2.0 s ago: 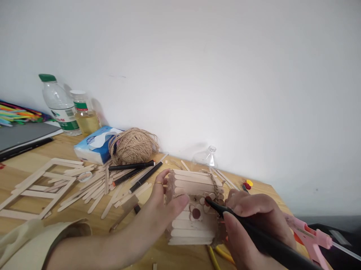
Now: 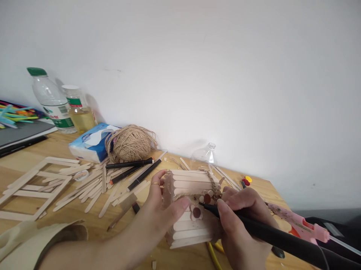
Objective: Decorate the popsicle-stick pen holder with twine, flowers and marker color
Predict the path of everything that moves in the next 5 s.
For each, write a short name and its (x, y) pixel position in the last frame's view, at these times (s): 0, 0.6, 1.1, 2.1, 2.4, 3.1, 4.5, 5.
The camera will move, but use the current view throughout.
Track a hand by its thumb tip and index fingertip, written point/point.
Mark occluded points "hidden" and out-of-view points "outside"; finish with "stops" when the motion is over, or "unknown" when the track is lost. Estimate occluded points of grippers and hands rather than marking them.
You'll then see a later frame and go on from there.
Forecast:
popsicle-stick pen holder: (192, 208) (190, 208) (190, 208) (189, 209) (189, 209) (189, 210) (178, 171) (182, 165)
all-black marker: (271, 235) (273, 238) (276, 239) (280, 243) (280, 243) (280, 243) (288, 209) (234, 192)
left hand: (185, 190)/(168, 171) (185, 191)/(169, 172) (185, 189)/(169, 171) (183, 192)/(167, 173) (183, 191)/(167, 172) (183, 191)/(168, 173) (169, 163)/(163, 153) (181, 178)/(172, 157)
right hand: (220, 195)/(232, 218) (222, 196)/(233, 220) (223, 197)/(234, 220) (223, 199)/(236, 224) (222, 200)/(234, 223) (221, 200)/(233, 225) (244, 169)/(245, 171) (210, 170)/(204, 166)

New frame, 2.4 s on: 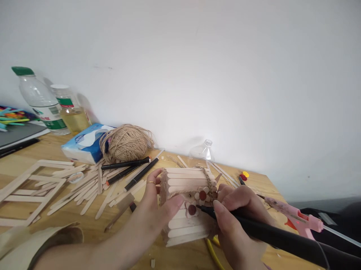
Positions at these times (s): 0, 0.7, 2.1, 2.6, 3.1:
popsicle-stick pen holder: (188, 206) (188, 207) (176, 169) (180, 163) (177, 168)
all-black marker: (274, 236) (273, 236) (282, 203) (230, 188) (204, 194)
left hand: (180, 189)/(163, 171) (179, 189)/(164, 171) (165, 161)/(159, 152) (177, 176)/(168, 155) (167, 195)/(168, 156)
right hand: (217, 196)/(229, 218) (216, 197)/(228, 220) (238, 164)/(240, 167) (205, 167)/(200, 163) (195, 182)/(186, 179)

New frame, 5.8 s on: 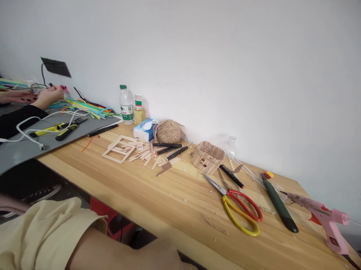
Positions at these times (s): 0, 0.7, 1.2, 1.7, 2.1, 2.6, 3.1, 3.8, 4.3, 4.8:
all-black marker: hidden hidden (202, 207) (179, 173) (182, 177) stops
black marker with orange end: (166, 150) (166, 150) (166, 150) (166, 150) (166, 150) (171, 148) (195, 169) (228, 226) (225, 228) (229, 230)

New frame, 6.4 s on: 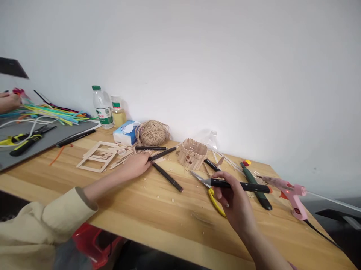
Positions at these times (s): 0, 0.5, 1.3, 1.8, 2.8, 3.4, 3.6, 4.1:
popsicle-stick pen holder: (192, 155) (191, 153) (197, 168) (196, 169) stops
black marker with orange end: (238, 186) (210, 160) (229, 159) (245, 145) (226, 146) stops
black marker cap with orange tip: (160, 177) (150, 160) stops
left hand: (151, 161)/(150, 161) (148, 162)/(148, 158) (188, 171)/(193, 162) (193, 162)/(192, 165) stops
right hand: (224, 171)/(213, 177) (201, 154)/(199, 146) (207, 152)/(208, 149) (220, 141)/(217, 139) (196, 148)/(203, 156) stops

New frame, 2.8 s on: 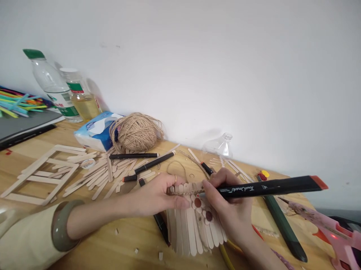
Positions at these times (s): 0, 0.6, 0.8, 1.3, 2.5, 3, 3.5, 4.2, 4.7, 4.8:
popsicle-stick pen holder: (193, 216) (193, 217) (193, 217) (194, 216) (196, 217) (197, 217) (201, 204) (197, 199) stops
black marker with orange end: (265, 187) (262, 187) (261, 187) (263, 186) (270, 187) (267, 186) (290, 199) (288, 213) (287, 209) (288, 210)
left hand: (197, 206)/(191, 201) (195, 205)/(190, 202) (196, 205)/(190, 202) (195, 205)/(188, 203) (197, 205)/(184, 203) (196, 205)/(185, 203) (194, 201)/(189, 198) (193, 202)/(199, 195) (192, 204)/(194, 201) (192, 203)/(194, 200)
right hand: (201, 179)/(213, 193) (200, 181)/(211, 194) (200, 180)/(211, 194) (201, 177)/(212, 192) (206, 177)/(217, 193) (203, 180)/(216, 195) (218, 173)/(228, 184) (210, 185)/(222, 197) stops

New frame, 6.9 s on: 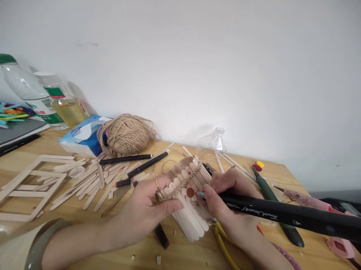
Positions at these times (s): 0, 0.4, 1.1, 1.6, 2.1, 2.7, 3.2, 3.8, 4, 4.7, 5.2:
popsicle-stick pen holder: (187, 198) (187, 198) (187, 198) (186, 198) (186, 198) (185, 198) (185, 198) (186, 199) (186, 199) (186, 199) (192, 210)
black marker with orange end: (282, 213) (282, 208) (282, 212) (283, 209) (284, 208) (283, 215) (283, 215) (286, 205) (287, 212) (286, 208) (294, 208)
left hand: (184, 200)/(185, 199) (184, 200)/(185, 197) (183, 201)/(184, 197) (183, 200)/(184, 198) (181, 200)/(181, 200) (182, 198)/(177, 201) (181, 198)/(175, 203) (182, 199)/(181, 199) (183, 201)/(186, 197) (182, 201)/(182, 199) (188, 213)/(187, 208)
right hand: (202, 187)/(215, 200) (203, 184)/(218, 196) (201, 187)/(216, 201) (202, 184)/(217, 200) (202, 185)/(218, 200) (200, 190)/(216, 205) (199, 191)/(217, 208) (209, 185)/(225, 203) (206, 188)/(223, 204) (209, 185)/(225, 202) (201, 190)/(217, 200)

